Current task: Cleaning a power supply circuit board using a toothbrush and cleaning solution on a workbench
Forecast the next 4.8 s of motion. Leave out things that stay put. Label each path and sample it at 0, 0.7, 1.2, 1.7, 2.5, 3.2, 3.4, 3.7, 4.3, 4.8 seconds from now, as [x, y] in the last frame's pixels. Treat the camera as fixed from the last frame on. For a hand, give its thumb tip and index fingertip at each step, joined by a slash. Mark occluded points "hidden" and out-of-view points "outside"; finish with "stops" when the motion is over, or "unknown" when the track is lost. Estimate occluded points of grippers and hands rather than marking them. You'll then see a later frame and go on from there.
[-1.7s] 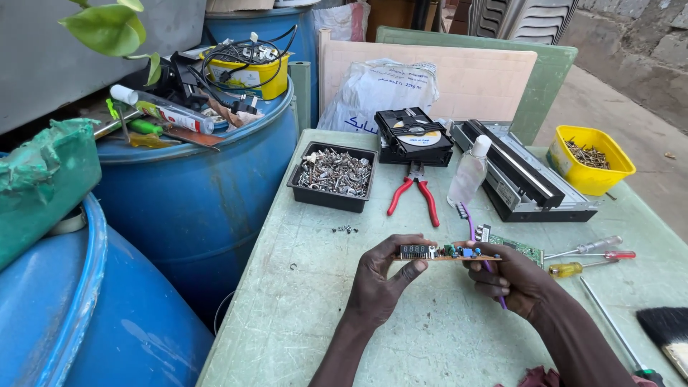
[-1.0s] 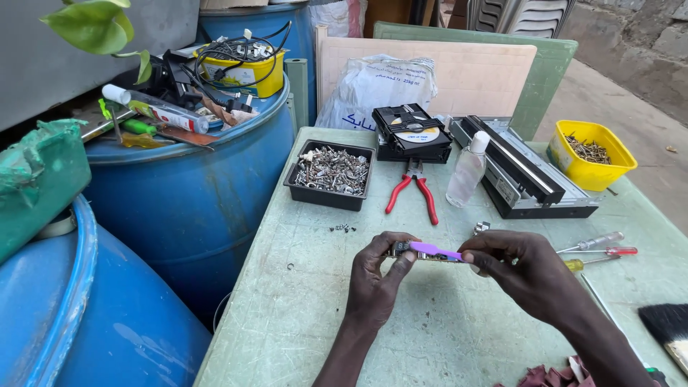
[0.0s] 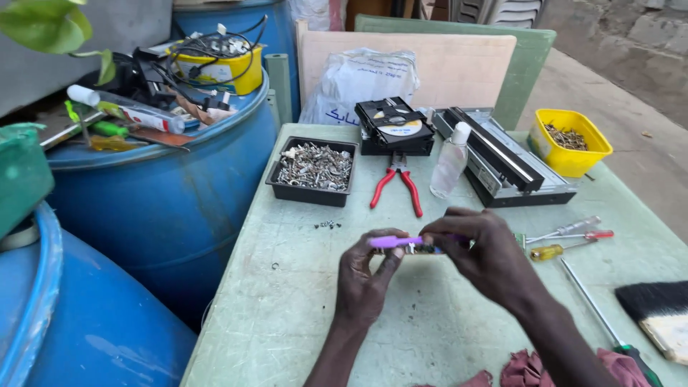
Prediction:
brown and green power supply circuit board: [421, 249] [394, 242] [400, 233] [394, 225] [351, 218] [392, 243] [395, 248] [394, 246] [389, 243] [399, 238]
purple toothbrush: [419, 241] [450, 239] [468, 247] [436, 250] [436, 267] [470, 298] stops
maroon cloth rag: [537, 371] [537, 371] [537, 371] [537, 371] [537, 371] [470, 358] [462, 353] [464, 355] [467, 355] [497, 359]
left hand: [401, 249]/[407, 235] [386, 244]/[393, 234] [373, 235]/[374, 223] [348, 229]/[356, 223] [321, 231]/[328, 220] [379, 241]/[386, 223] [386, 245]/[387, 225] [385, 245]/[387, 226] [353, 240]/[387, 227] [353, 243]/[391, 236]
right hand: [429, 240]/[416, 239] [463, 237]/[450, 228] [472, 253]/[463, 246] [445, 258]/[439, 258] [454, 267]/[453, 248] [414, 247]/[412, 244] [426, 253]/[419, 246] [408, 264]/[407, 268] [395, 266]/[392, 268] [375, 272]/[375, 272]

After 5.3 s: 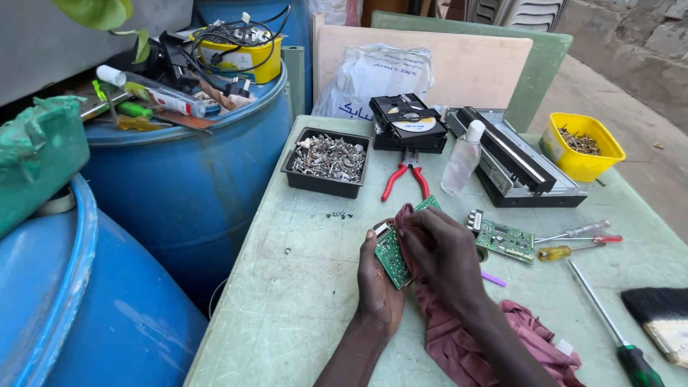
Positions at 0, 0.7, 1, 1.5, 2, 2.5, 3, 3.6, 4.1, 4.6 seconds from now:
brown and green power supply circuit board: [394, 249] [400, 250] [401, 250] [405, 255] [403, 242] [398, 244] [415, 250] [393, 234] [382, 230] [382, 230]
maroon cloth rag: [468, 342] [466, 330] [466, 330] [468, 329] [495, 319] [482, 340] [476, 333] [485, 343] [519, 348] [519, 349]
left hand: [370, 233]/[403, 220] [370, 234]/[395, 225] [370, 235]/[394, 225] [377, 235]/[402, 229] [345, 226]/[381, 222] [344, 229]/[379, 225] [355, 222]/[401, 223] [363, 223]/[409, 207] [356, 226]/[391, 203] [361, 228]/[390, 208]
right hand: [399, 234]/[400, 226] [420, 223]/[418, 221] [425, 219]/[421, 211] [428, 229]/[424, 219] [504, 213]/[500, 208] [435, 259]/[439, 264] [450, 258]/[449, 251] [442, 279]/[424, 266] [404, 294]/[394, 275] [404, 290]/[386, 268]

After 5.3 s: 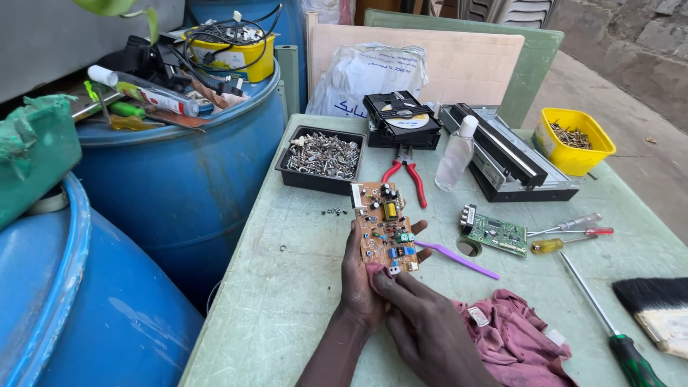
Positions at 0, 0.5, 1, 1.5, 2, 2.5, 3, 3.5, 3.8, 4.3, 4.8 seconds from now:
brown and green power supply circuit board: [384, 228] [391, 229] [390, 227] [391, 239] [393, 233] [397, 234] [408, 251] [415, 222] [411, 235] [411, 239] [423, 251]
maroon cloth rag: [507, 339] [509, 340] [508, 339] [475, 336] [512, 332] [510, 332] [480, 323] [451, 303] [451, 294] [455, 294] [458, 304]
left hand: [356, 221]/[398, 206] [365, 223]/[409, 211] [359, 223]/[409, 212] [376, 225]/[410, 214] [379, 225]/[413, 212] [378, 227]/[415, 218] [380, 226]/[428, 227] [373, 223]/[401, 227] [403, 235]/[393, 223] [406, 236]/[408, 229] [419, 246]/[417, 241]
right hand: [387, 306]/[371, 282] [395, 300]/[376, 269] [391, 297]/[377, 259] [402, 243]/[395, 203] [400, 248]/[388, 207] [398, 255]/[388, 216] [461, 221]/[454, 216] [454, 233]/[445, 239] [456, 237]/[445, 228] [457, 241]/[438, 241] [480, 225]/[471, 228]

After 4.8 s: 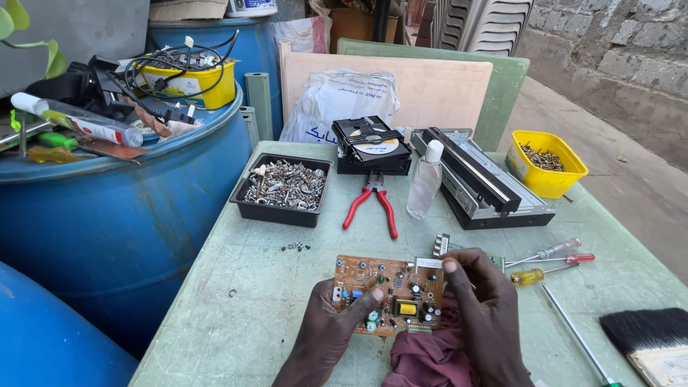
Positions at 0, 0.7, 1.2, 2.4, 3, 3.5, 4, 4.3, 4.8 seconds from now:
brown and green power supply circuit board: [388, 295] [390, 300] [340, 263] [337, 263] [343, 269] stops
maroon cloth rag: [430, 357] [431, 368] [421, 376] [455, 345] stops
clear plastic bottle with white cap: [425, 183] [425, 183] [425, 183] [440, 224] [419, 218] [414, 224] [418, 224] [420, 222] [419, 214]
left hand: [382, 290]/[383, 282] [386, 294]/[394, 288] [333, 261]/[335, 248] [327, 259]/[330, 251] [334, 261]/[331, 260] [332, 260]/[325, 261] [332, 261]/[335, 256] stops
right hand: [449, 263]/[440, 266] [446, 268]/[442, 279] [399, 353]/[403, 367] [448, 244]/[436, 205] [421, 239]/[413, 212] [417, 244]/[414, 204] [424, 242]/[417, 205] [424, 240]/[418, 206] [418, 233]/[422, 194]

